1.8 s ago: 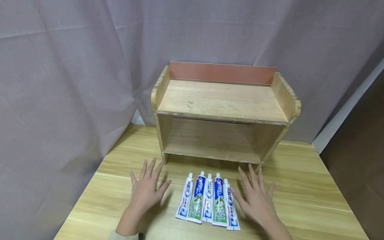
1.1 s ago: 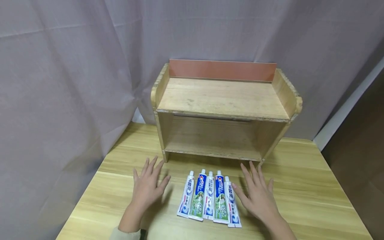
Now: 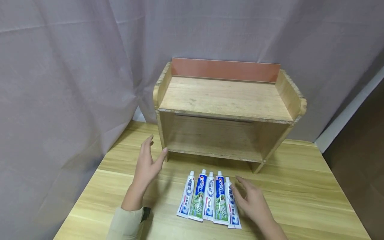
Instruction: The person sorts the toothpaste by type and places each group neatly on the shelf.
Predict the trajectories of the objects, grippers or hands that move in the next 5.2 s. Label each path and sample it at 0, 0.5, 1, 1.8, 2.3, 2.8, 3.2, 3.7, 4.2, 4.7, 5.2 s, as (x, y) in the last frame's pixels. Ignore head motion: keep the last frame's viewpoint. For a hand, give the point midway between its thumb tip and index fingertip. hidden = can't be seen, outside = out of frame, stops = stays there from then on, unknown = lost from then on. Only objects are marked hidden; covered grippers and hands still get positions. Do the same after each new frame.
white toothpaste tube: (232, 204) (232, 204) (232, 204) (231, 204) (233, 198) (234, 196) (234, 195) (234, 192) (236, 188) (236, 184) (239, 180)
left hand: (167, 142) (171, 131) stops
right hand: (240, 180) (239, 184) (235, 190) (235, 197) (237, 192) (238, 189) (238, 188) (239, 185) (239, 181) (241, 178) (244, 175)

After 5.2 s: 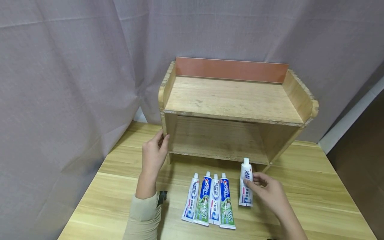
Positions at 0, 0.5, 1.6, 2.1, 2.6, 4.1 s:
white toothpaste tube: (246, 183) (248, 181) (249, 177) (249, 174) (250, 171) (254, 163)
right hand: (251, 178) (253, 176) (254, 173) (255, 170) (256, 167) (260, 160)

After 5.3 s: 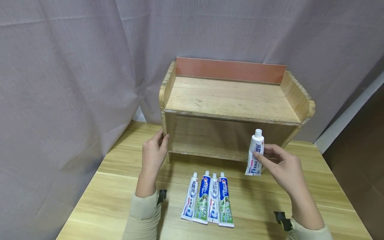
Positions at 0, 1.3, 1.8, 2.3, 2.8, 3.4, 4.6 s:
white toothpaste tube: (256, 153) (259, 143) (259, 139) (261, 134) (262, 129) (262, 118) (263, 106)
right hand: (262, 152) (265, 141) (266, 137) (266, 132) (268, 128) (268, 117) (268, 101)

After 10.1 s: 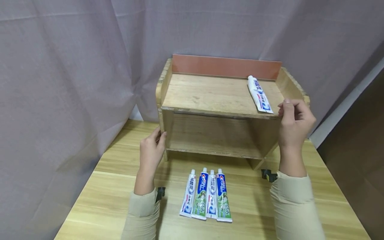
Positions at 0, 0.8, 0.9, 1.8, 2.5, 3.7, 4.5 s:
right hand: (289, 103) (277, 131) (274, 135) (262, 148) (247, 162) (231, 174) (228, 181)

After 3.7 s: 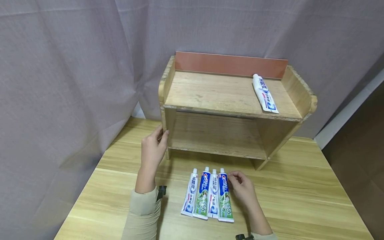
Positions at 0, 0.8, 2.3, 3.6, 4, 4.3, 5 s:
right hand: (234, 174) (230, 181) (229, 190) (229, 190) stops

